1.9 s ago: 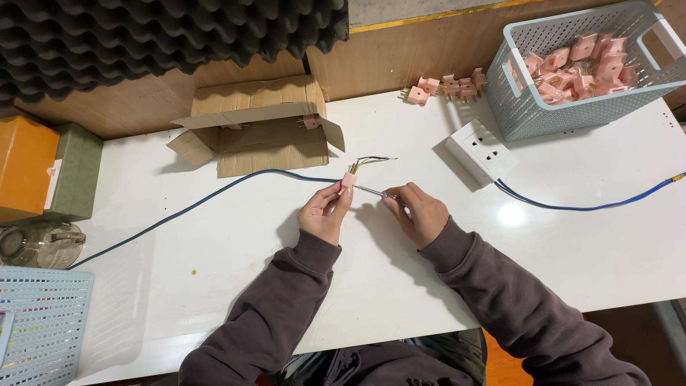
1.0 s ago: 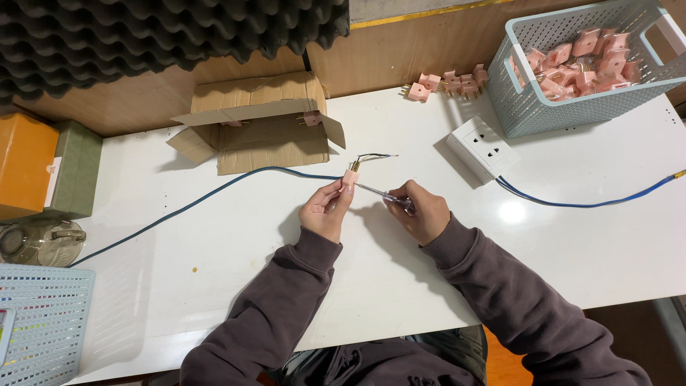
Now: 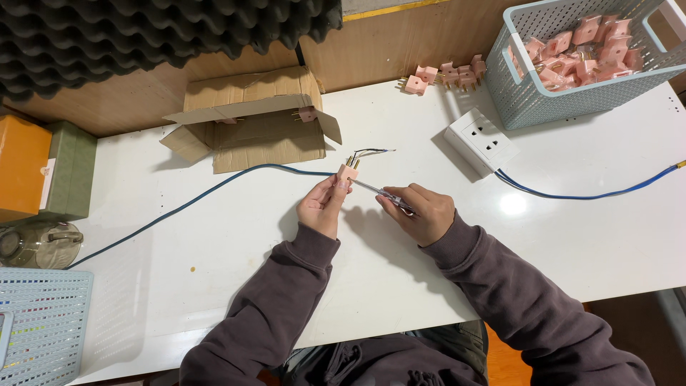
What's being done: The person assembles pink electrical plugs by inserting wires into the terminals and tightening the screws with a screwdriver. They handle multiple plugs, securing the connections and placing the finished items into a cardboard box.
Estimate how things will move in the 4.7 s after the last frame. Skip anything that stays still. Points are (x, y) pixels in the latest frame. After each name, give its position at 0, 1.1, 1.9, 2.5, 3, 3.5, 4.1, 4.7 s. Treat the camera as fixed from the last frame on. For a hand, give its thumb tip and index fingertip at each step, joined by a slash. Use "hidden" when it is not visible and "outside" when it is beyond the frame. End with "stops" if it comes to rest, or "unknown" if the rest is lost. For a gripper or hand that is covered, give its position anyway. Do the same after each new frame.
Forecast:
clear-handled screwdriver: (384, 193) (383, 195) (383, 192) (383, 196) (384, 197) (382, 197) (420, 147) (409, 153)
right hand: (384, 198)/(386, 192) (387, 201)/(388, 196) (386, 199)/(390, 191) (386, 202)/(387, 195) (384, 204)/(385, 201) (385, 196)/(385, 206) (424, 155)/(425, 143) (410, 160)/(419, 144)

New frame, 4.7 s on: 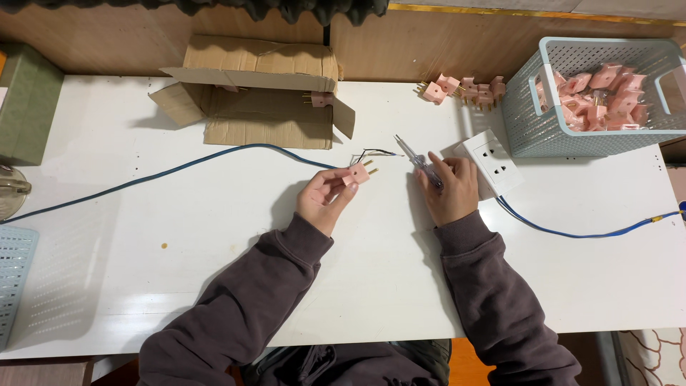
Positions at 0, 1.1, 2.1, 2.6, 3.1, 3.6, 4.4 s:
pink two-pin plug: (357, 175) (377, 194) (379, 200) (373, 202) (357, 200) (354, 193) (308, 138)
left hand: (358, 187)/(349, 175) (382, 212)/(373, 178) (375, 214)/(370, 199) (376, 218)/(371, 206) (369, 204)/(361, 190) (368, 199)/(360, 185) (319, 139)/(302, 126)
right hand: (418, 169)/(430, 154) (380, 204)/(379, 186) (384, 204)/(390, 181) (379, 206)/(381, 193) (382, 199)/(381, 177) (382, 198)/(379, 183) (383, 199)/(380, 187)

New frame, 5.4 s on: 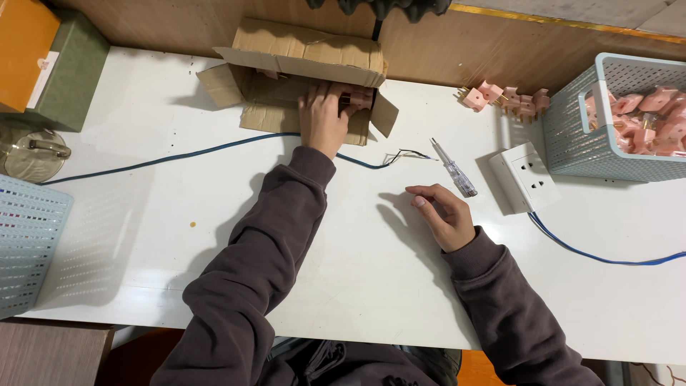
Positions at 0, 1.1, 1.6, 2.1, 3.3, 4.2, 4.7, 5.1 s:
pink two-pin plug: (345, 100) (361, 105) stops
left hand: (349, 109)/(339, 102) (422, 179)/(408, 185) (444, 234)/(429, 174) (350, 151)/(379, 203) (408, 176)/(403, 164) (395, 172)/(393, 165) stops
right hand: (415, 199)/(409, 189) (431, 192)/(426, 190) (459, 212)/(454, 161) (517, 192)/(463, 232) (414, 233)/(418, 245) (473, 117)/(476, 105) (467, 120)/(474, 109) (466, 120)/(476, 104)

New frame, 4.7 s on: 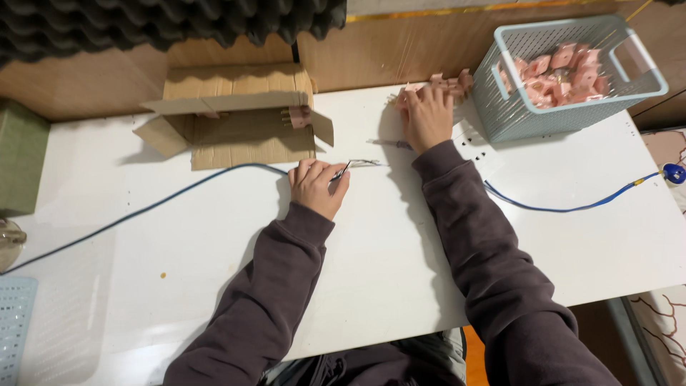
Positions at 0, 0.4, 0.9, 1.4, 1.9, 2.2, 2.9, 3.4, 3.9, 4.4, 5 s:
pink two-pin plug: (405, 101) (405, 102) (373, 165) (369, 182) (367, 178) (368, 180) (372, 181) (356, 173) (365, 186) (343, 164) (310, 152)
left hand: (348, 177)/(343, 171) (349, 177)/(343, 169) (362, 187)/(350, 152) (370, 193)/(364, 171) (365, 190)/(362, 169) (370, 197)/(361, 170) (371, 194)/(368, 170) (365, 188)/(354, 164) (376, 195)/(358, 181) (340, 170)/(341, 164) (298, 150)/(313, 157)
right hand: (405, 112)/(406, 101) (402, 112)/(406, 95) (368, 178)/(374, 155) (372, 195)/(379, 157) (374, 189)/(376, 165) (378, 185)/(379, 166) (378, 190)/(381, 160) (376, 187)/(379, 157) (374, 192)/(375, 167) (417, 149)/(421, 132) (399, 166)/(407, 155)

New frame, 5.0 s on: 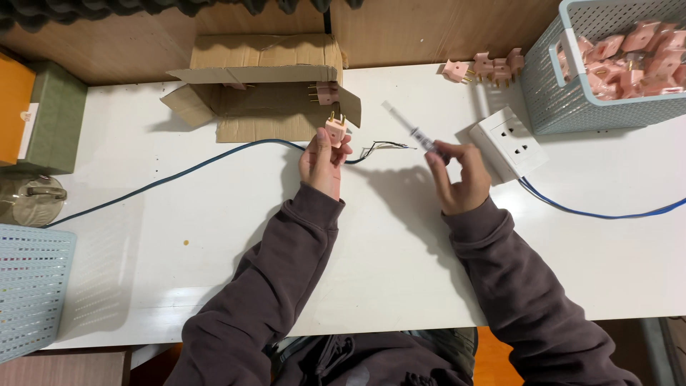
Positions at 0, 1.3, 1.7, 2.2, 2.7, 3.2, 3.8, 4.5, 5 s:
clear-handled screwdriver: (416, 134) (397, 165) (400, 167) (404, 169) (403, 172) (414, 179) (422, 179) stops
pink two-pin plug: (334, 132) (357, 139) (360, 140) (362, 142) (364, 143) (379, 152) (385, 151) stops
left hand: (322, 129)/(337, 137) (349, 138)/(352, 149) (355, 142)/(355, 150) (361, 145)/(357, 150) (359, 145)/(360, 151) (373, 152)/(376, 156) (388, 169)/(383, 153) (389, 172)/(382, 159) (389, 172)/(383, 159)
right hand: (428, 154)/(438, 143) (413, 176)/(409, 170) (415, 182)/(408, 176) (416, 180)/(411, 164) (414, 182)/(411, 167) (413, 194)/(420, 187) (422, 193)/(433, 176) (432, 186)/(442, 172) (433, 185)/(453, 187)

